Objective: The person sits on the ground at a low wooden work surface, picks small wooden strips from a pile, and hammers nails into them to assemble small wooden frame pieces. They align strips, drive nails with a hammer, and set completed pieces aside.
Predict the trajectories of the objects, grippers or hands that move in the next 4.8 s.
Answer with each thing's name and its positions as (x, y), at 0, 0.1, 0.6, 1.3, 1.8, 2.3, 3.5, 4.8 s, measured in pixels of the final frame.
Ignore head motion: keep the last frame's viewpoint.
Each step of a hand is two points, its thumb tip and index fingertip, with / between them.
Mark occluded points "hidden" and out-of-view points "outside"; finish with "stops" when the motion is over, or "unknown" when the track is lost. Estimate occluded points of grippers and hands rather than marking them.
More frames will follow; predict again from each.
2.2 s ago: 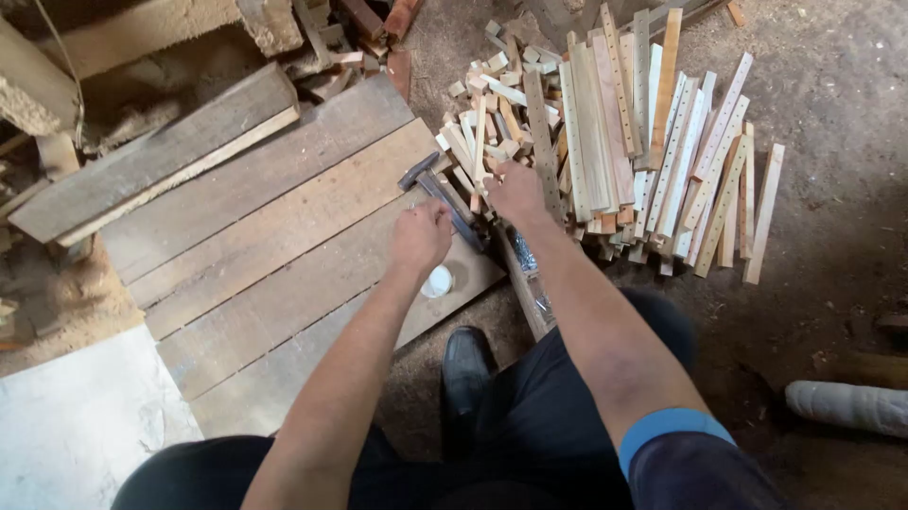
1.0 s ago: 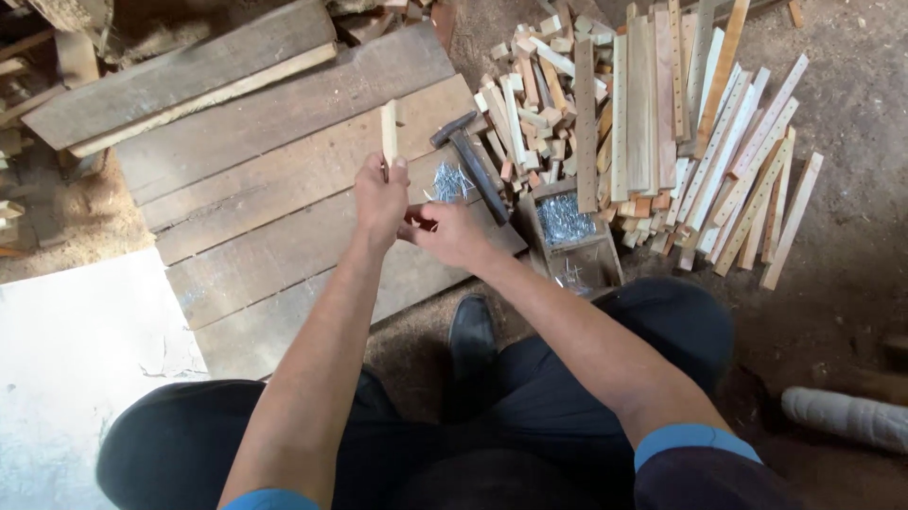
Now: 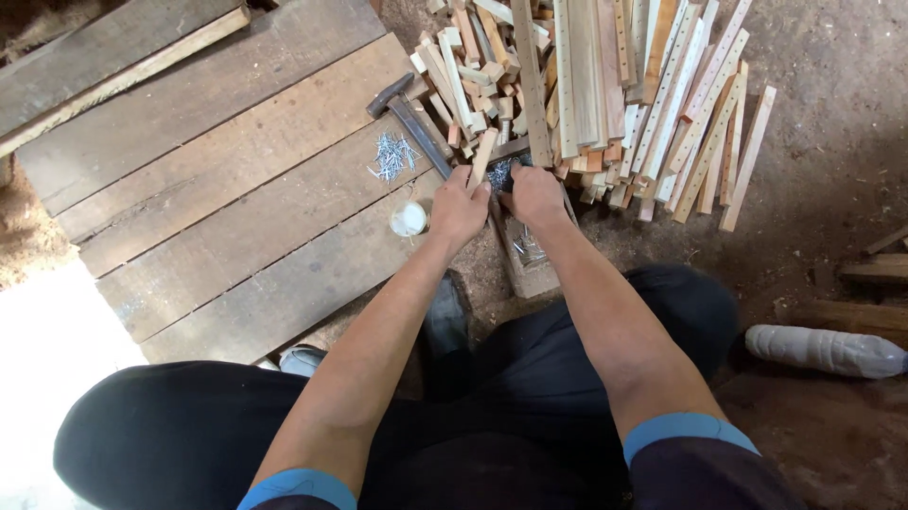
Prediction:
short pale wooden strip: (478, 166) (478, 166) (474, 166) (476, 163) (474, 166) (475, 169) (370, 178) (310, 217)
left hand: (495, 187)/(485, 175) (497, 186)/(487, 174) (490, 184)/(482, 172) (488, 184)/(484, 178) (484, 185)/(479, 175) (491, 191)/(487, 180) (377, 193)/(370, 180) (337, 179)/(341, 178)
right hand: (506, 194)/(521, 169) (502, 197)/(517, 166) (510, 198)/(520, 190) (524, 197)/(532, 200) (507, 193)/(523, 195) (509, 186)/(512, 190) (432, 190)/(431, 191) (333, 170)/(333, 169)

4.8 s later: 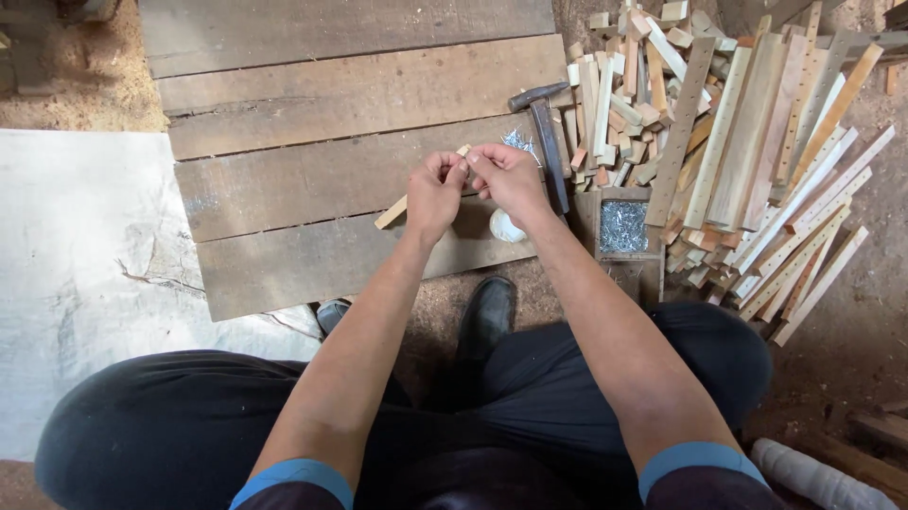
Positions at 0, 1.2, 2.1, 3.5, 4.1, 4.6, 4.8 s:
short pale wooden strip: (421, 188) (410, 178) (387, 181) stops
dark hammer: (548, 142) (533, 123) (466, 170) (466, 169) (468, 167) (459, 171) (468, 169)
left hand: (464, 162)/(468, 163) (422, 162)/(425, 163) (422, 153)/(423, 152) (433, 155)/(434, 148) (429, 162)/(425, 140) stops
right hand: (469, 154)/(466, 152) (510, 146)/(521, 159) (467, 202)/(468, 180) (468, 196)/(468, 179) (468, 197)/(468, 178) (457, 196)/(460, 186) (465, 197)/(469, 177)

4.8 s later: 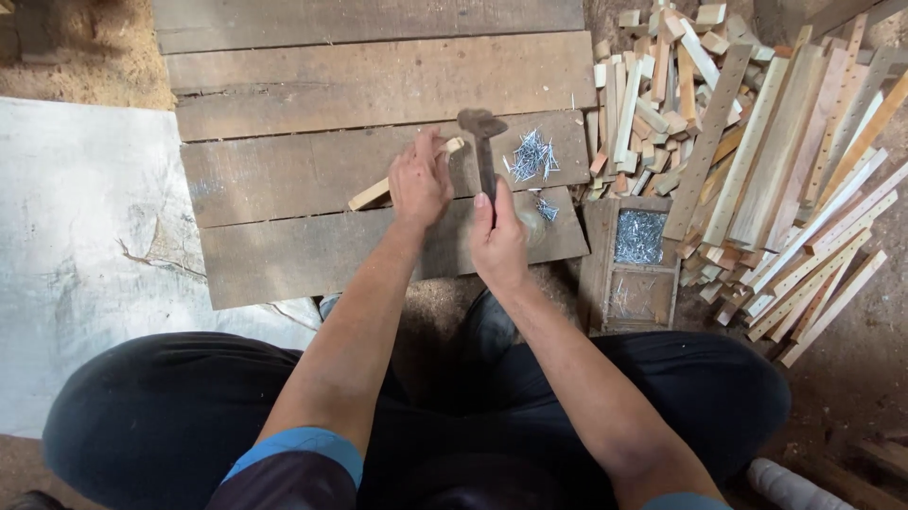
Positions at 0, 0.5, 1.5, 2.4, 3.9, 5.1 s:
short pale wooden strip: (404, 176) (404, 175) (383, 181) (388, 182) (380, 178) (385, 175)
dark hammer: (485, 167) (474, 166) (462, 185) (462, 185) (462, 185) (470, 164)
left hand: (443, 155)/(437, 132) (442, 157)/(438, 132) (428, 166)/(422, 154) (433, 167)/(430, 152) (441, 156)/(439, 152) (427, 149)/(429, 146)
right hand: (481, 196)/(486, 176) (470, 195)/(471, 182) (504, 168)/(502, 165) (514, 156)/(511, 161) (447, 158)/(446, 139) (465, 196)/(466, 192)

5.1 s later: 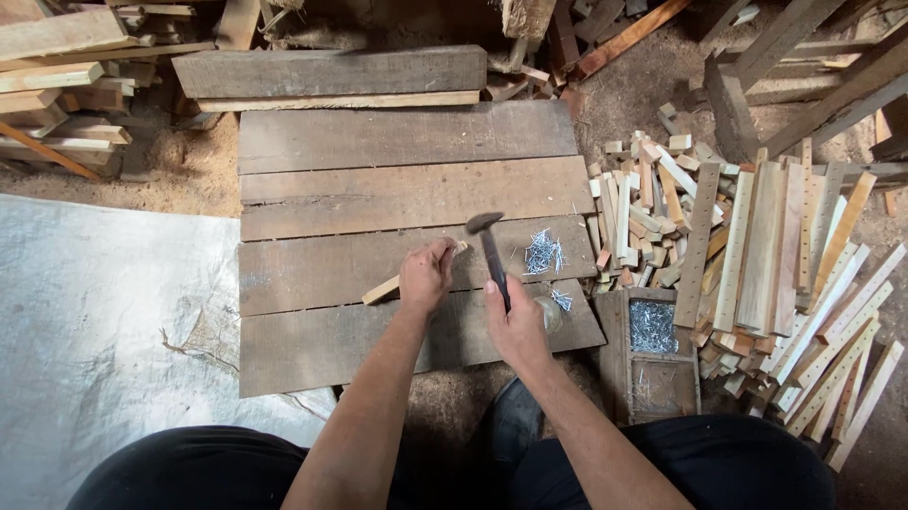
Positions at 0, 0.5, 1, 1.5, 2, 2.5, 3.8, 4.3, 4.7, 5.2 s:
short pale wooden strip: (413, 273) (411, 274) (413, 273) (410, 272) (410, 276) (408, 273) (432, 262) (485, 287) (474, 281) (390, 276)
dark hammer: (492, 261) (481, 276) (481, 269) (472, 272) (471, 274) (468, 273) (542, 304) stops
left hand: (450, 252)/(453, 249) (449, 253)/(450, 251) (446, 261)/(448, 239) (442, 256)/(444, 236) (443, 260)/(443, 238) (443, 261)/(443, 235) (475, 273)/(475, 265) (529, 290)/(530, 277) (518, 283)/(519, 266) (428, 261)/(425, 253)
right hand: (489, 288)/(489, 285) (483, 296)/(478, 301) (489, 295)/(478, 301) (477, 290)/(478, 298) (474, 286)/(481, 300) (473, 286)/(479, 302) (486, 267)/(485, 255) (560, 316)/(566, 305) (570, 305)/(567, 301) (483, 265)/(486, 263)

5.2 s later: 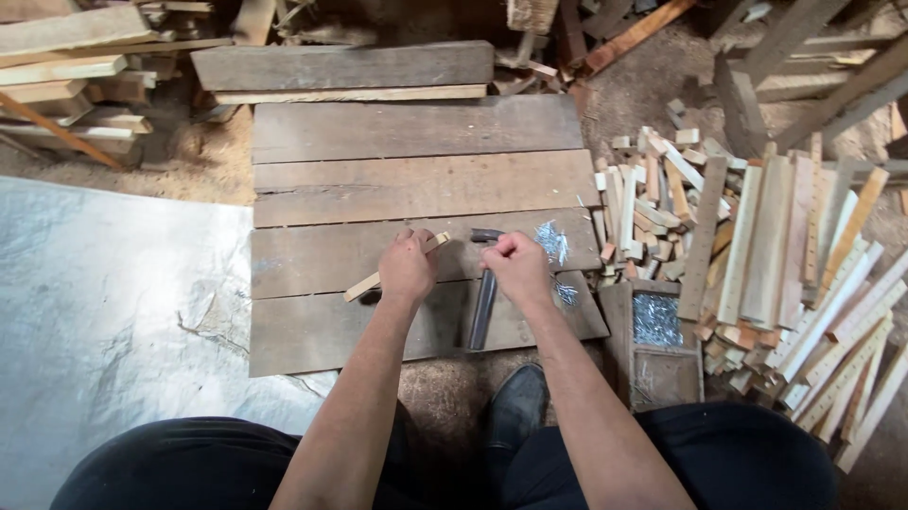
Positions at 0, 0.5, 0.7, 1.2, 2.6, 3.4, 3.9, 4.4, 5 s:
dark hammer: (487, 288) (487, 288) (487, 288) (489, 283) (450, 249) (451, 249) (443, 251) (444, 254) (480, 283)
right hand: (488, 256)/(491, 254) (444, 250)/(442, 236) (443, 249)/(446, 234) (481, 282)/(500, 280) (461, 278)/(462, 248) (458, 276)/(459, 242) (452, 279)/(451, 248) (453, 278)/(452, 249) (482, 277)/(482, 283)

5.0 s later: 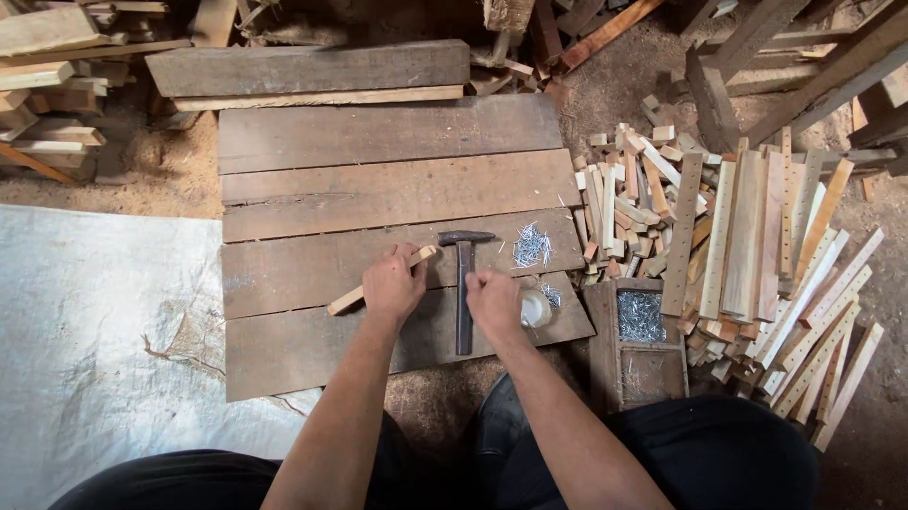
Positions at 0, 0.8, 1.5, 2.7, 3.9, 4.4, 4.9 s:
dark hammer: (465, 286) (465, 286) (464, 287) (447, 276) stops
right hand: (466, 281)/(466, 287) (455, 251)/(455, 244) (463, 266)/(470, 256) (456, 305)/(454, 274) (448, 299)/(450, 265) (449, 291)/(448, 261) (448, 300)/(447, 266)

